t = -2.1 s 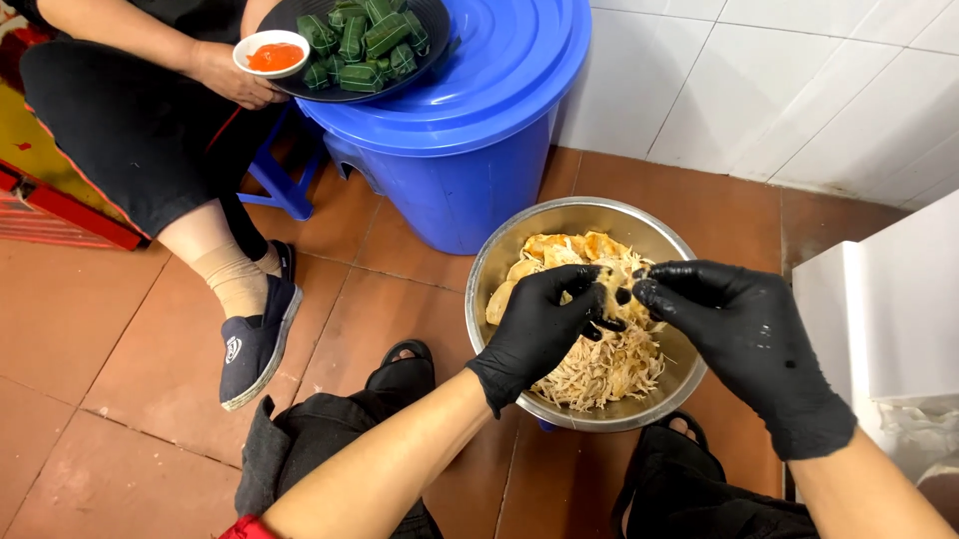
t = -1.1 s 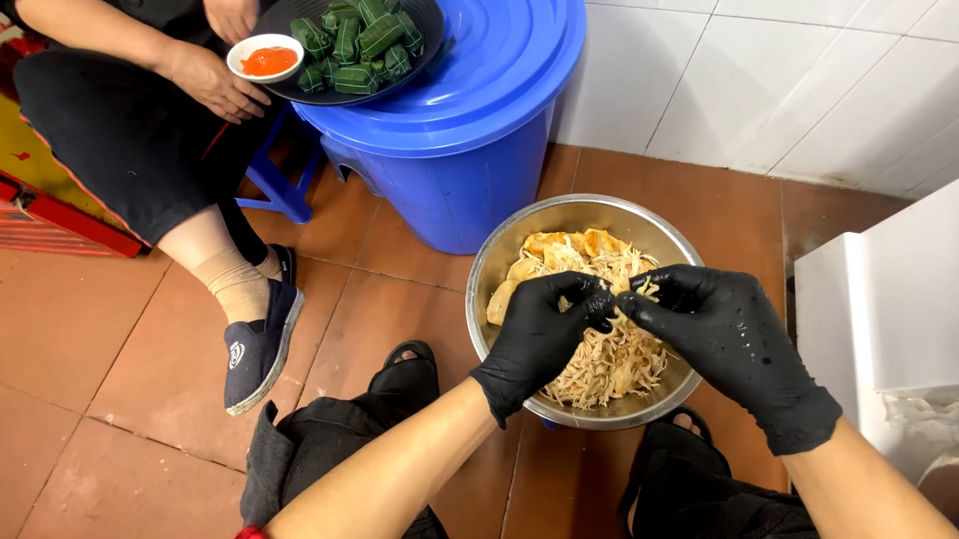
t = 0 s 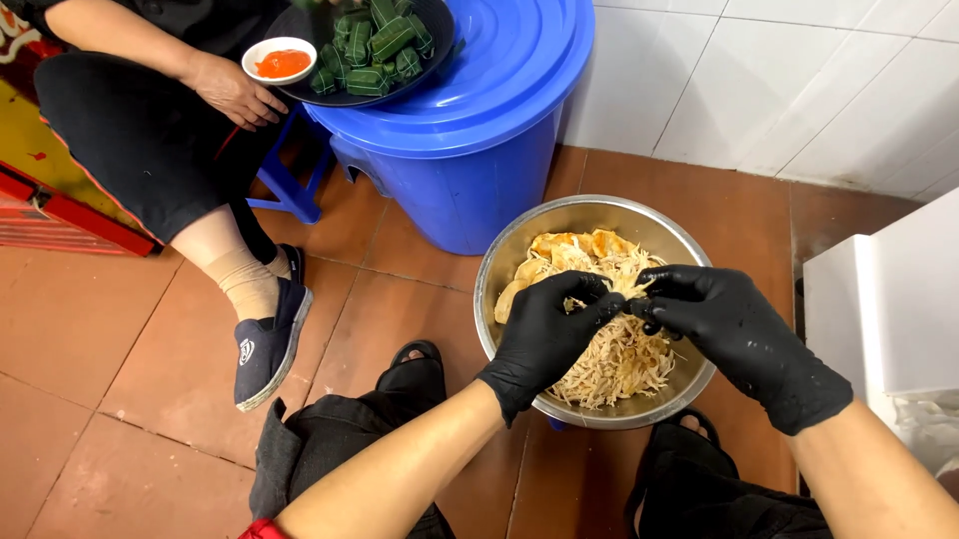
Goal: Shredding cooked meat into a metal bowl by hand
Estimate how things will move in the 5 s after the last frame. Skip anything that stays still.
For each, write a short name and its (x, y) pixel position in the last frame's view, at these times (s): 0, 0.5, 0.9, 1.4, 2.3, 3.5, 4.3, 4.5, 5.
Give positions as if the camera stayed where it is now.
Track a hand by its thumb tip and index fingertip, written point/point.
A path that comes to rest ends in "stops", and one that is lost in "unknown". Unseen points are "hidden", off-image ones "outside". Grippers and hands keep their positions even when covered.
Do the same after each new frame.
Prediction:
piece of cooked chicken: (628, 293) (627, 300) (633, 288) (628, 289) (627, 283) (675, 305) (674, 302) (618, 294) (608, 292)
left hand: (616, 296)/(609, 303) (613, 304)/(602, 315) (629, 292)/(619, 310) (618, 286)/(613, 302) (620, 292)/(613, 297) (605, 273)/(595, 287) (616, 289)/(609, 276) (604, 273)/(593, 265) (606, 293)/(599, 268)
right hand: (639, 304)/(631, 298) (635, 305)/(638, 323) (641, 289)/(637, 305) (642, 295)/(637, 292) (640, 305)/(634, 311) (671, 283)/(681, 310) (672, 283)/(696, 317) (628, 299)/(635, 295) (615, 304)/(625, 303)

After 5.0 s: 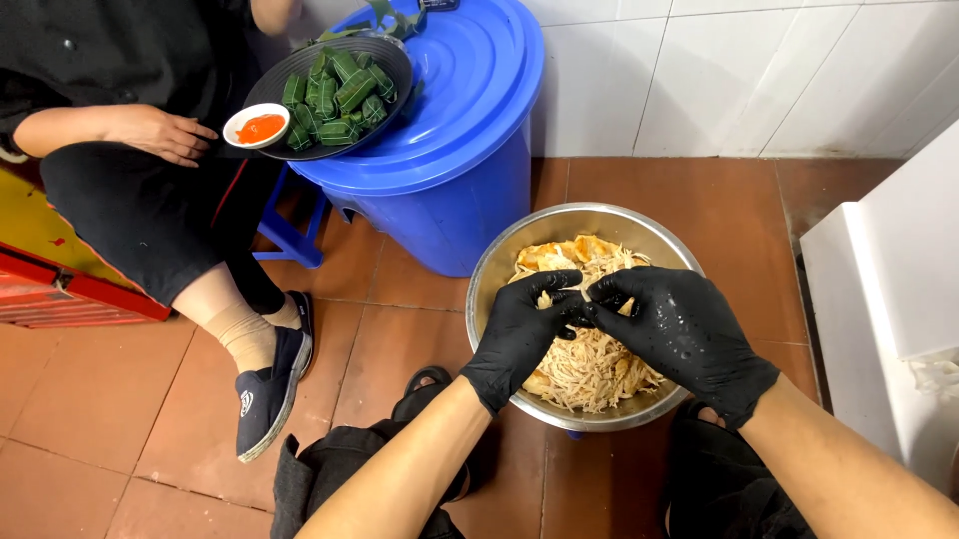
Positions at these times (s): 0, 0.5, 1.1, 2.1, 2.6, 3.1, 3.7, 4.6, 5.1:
piece of cooked chicken: (584, 296) (565, 290) (591, 285) (604, 287) (598, 289) (612, 285) (610, 285) (601, 286) (598, 292)
left hand: (584, 297)/(577, 274) (573, 317)/(564, 254) (594, 297)/(582, 285) (598, 299)/(599, 292) (592, 290)/(575, 307) (598, 289)/(592, 300) (595, 293)/(593, 293) (595, 297)/(598, 299) (588, 293)/(587, 303)
right hand: (589, 307)/(599, 305) (577, 301)/(584, 287) (592, 294)/(604, 294) (616, 297)/(615, 295) (612, 295)/(603, 304) (641, 270)/(640, 286) (628, 281)/(625, 275) (610, 300)/(610, 300) (604, 312)/(609, 290)

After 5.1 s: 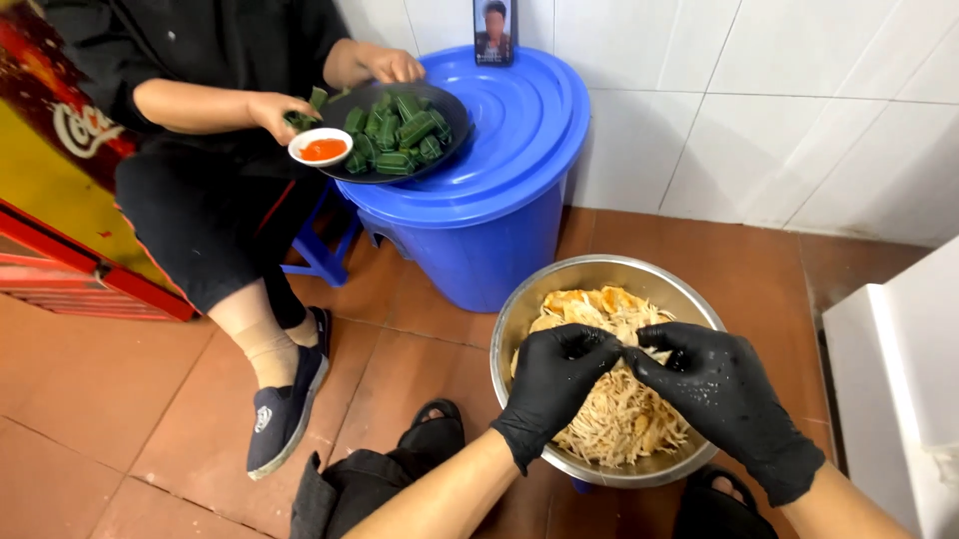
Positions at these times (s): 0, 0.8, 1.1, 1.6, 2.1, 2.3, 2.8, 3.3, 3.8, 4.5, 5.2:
piece of cooked chicken: (628, 343) (630, 350) (619, 342) (638, 326) (639, 329) (631, 324) (655, 307) (635, 323) (632, 322) (622, 329) (617, 325)
left hand: (618, 342)/(616, 352) (608, 341)/(620, 347) (606, 330)/(615, 335) (614, 325)/(619, 332) (605, 332)/(619, 336) (616, 326)/(620, 335) (605, 316)/(608, 313) (629, 328)/(621, 324) (630, 334)/(622, 325) (600, 315)/(603, 327) (615, 336)/(612, 336)
right hand: (633, 364)/(638, 342) (638, 350)/(650, 358) (633, 340)/(635, 335) (658, 330)/(660, 329) (653, 329)/(656, 320) (643, 330)/(637, 324) (662, 314)/(654, 310) (632, 332)/(637, 335) (646, 339)/(638, 323) (641, 335)/(635, 332) (621, 337)/(628, 334)

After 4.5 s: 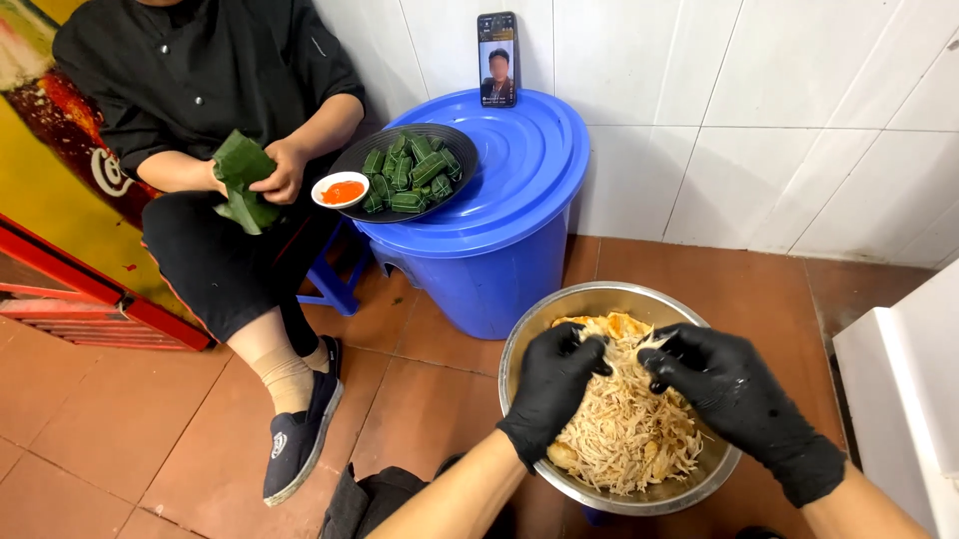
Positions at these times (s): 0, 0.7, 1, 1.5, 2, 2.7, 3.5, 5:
left hand: (604, 339)/(608, 351) (620, 360)/(617, 360) (634, 347)/(626, 349) (627, 360)/(614, 355) (637, 365)/(626, 356) (631, 356)/(625, 355) (627, 360)/(626, 376) (635, 362)/(619, 341)
right hand: (644, 357)/(639, 355) (625, 361)/(632, 358) (642, 346)/(647, 342) (638, 351)/(640, 356) (641, 352)/(647, 352) (628, 363)/(644, 355) (645, 364)/(655, 377) (636, 363)/(632, 352)

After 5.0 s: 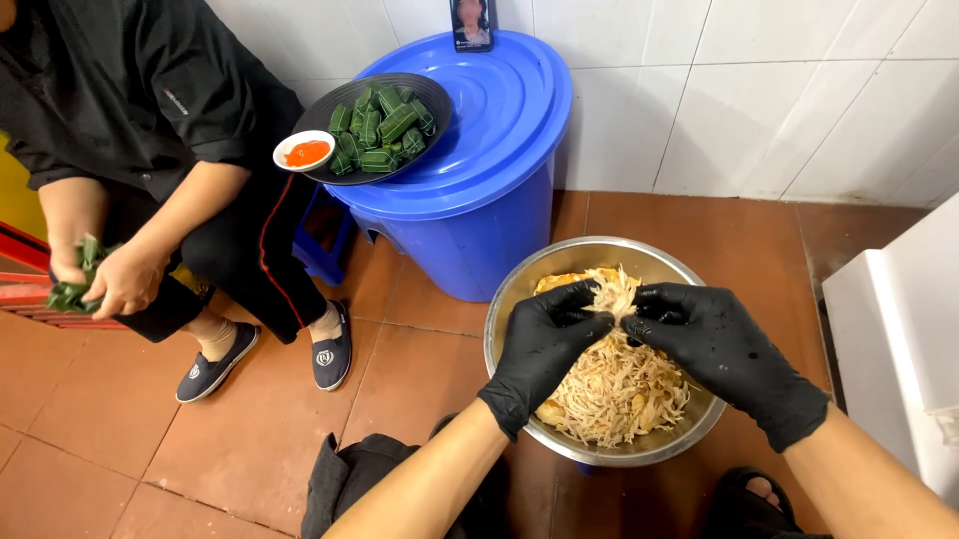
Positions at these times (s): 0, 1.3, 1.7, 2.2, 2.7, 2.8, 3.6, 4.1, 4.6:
clump of shredded chicken: hidden hidden hidden hidden hidden (591, 329) (584, 320) (620, 296) (614, 307)
left hand: (620, 318)/(603, 297) (613, 324)/(602, 341) (599, 315)/(572, 343) (575, 332)/(599, 311) (577, 307)/(582, 299) (573, 302)/(576, 296) (575, 297)/(575, 302) (619, 317)/(603, 312) (593, 301)/(588, 308)
right hand: (620, 320)/(617, 308) (622, 315)/(626, 334) (641, 298)/(667, 334) (654, 306)/(672, 334) (593, 402)/(586, 329) (593, 405)/(585, 347) (589, 332)/(603, 315) (602, 302)/(620, 308) (642, 309)/(637, 317)

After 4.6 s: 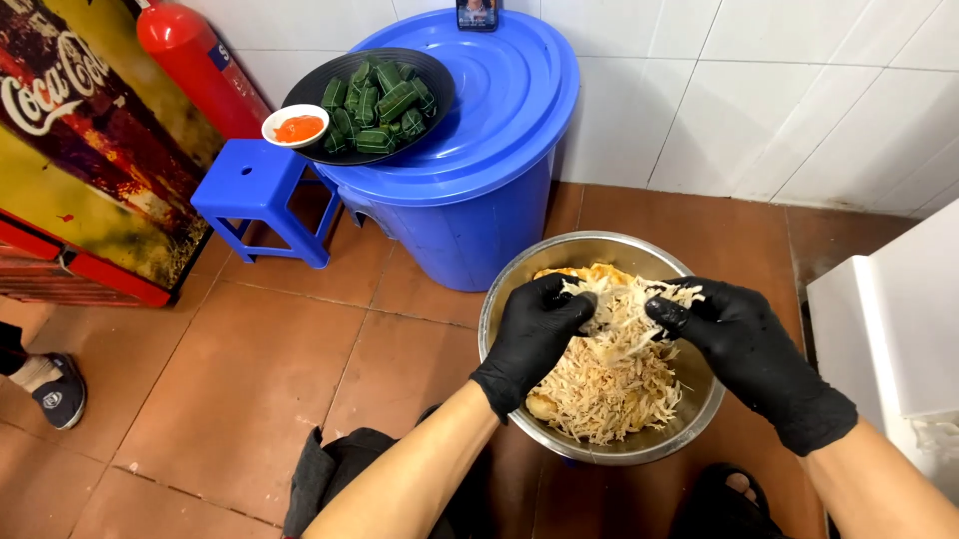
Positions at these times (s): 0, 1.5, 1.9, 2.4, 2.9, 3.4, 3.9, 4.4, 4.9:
clump of shredded chicken: (623, 307) (630, 307) (625, 314) (582, 306) (585, 288) (602, 308) (612, 318) hidden hidden
left hand: (597, 299)/(591, 306) (618, 302)/(613, 292) (630, 321)/(616, 321) (567, 273)/(571, 275) (565, 265)/(583, 256) (612, 308)/(609, 300) (603, 339)/(625, 310) (613, 421)/(623, 358) (604, 389)/(607, 351)
right hand: (649, 309)/(641, 318) (650, 293)/(635, 301) (634, 313)/(625, 329) (625, 335)/(623, 309) (594, 330)/(603, 306) (629, 318)/(624, 313) (630, 330)/(636, 329) (646, 346)/(645, 335) (606, 382)/(609, 350)

